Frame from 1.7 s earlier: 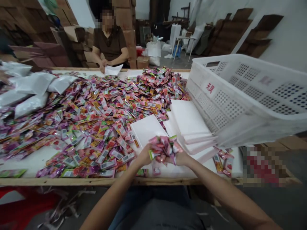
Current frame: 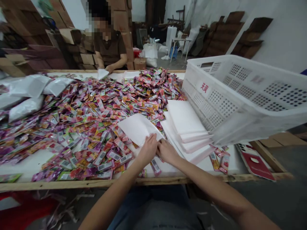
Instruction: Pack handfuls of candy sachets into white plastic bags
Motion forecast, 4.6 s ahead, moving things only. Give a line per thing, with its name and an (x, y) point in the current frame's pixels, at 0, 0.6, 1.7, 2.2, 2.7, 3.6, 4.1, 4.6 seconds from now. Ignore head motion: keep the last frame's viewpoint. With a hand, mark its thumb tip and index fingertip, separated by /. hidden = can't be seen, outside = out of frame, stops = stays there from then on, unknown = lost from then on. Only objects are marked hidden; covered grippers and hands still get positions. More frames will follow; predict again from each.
white plastic bag: (139, 130) (145, 127) (144, 135) (154, 132) (153, 138) (152, 145) (156, 151) (155, 158)
handful of colorful candy sachets: hidden (159, 143) (154, 148) hidden hidden hidden hidden hidden
left hand: (156, 142)/(158, 141) (152, 145)/(149, 140) (149, 159)/(152, 149) (153, 165)/(155, 152) (156, 171)/(154, 157) (156, 173)/(158, 162) (160, 179)/(159, 179) (157, 189)/(158, 186)
right hand: (157, 147)/(155, 144) (155, 145)/(154, 139) (152, 148)/(152, 143) (156, 162)/(156, 156) (150, 157)/(148, 161) (163, 162)/(162, 163) unknown

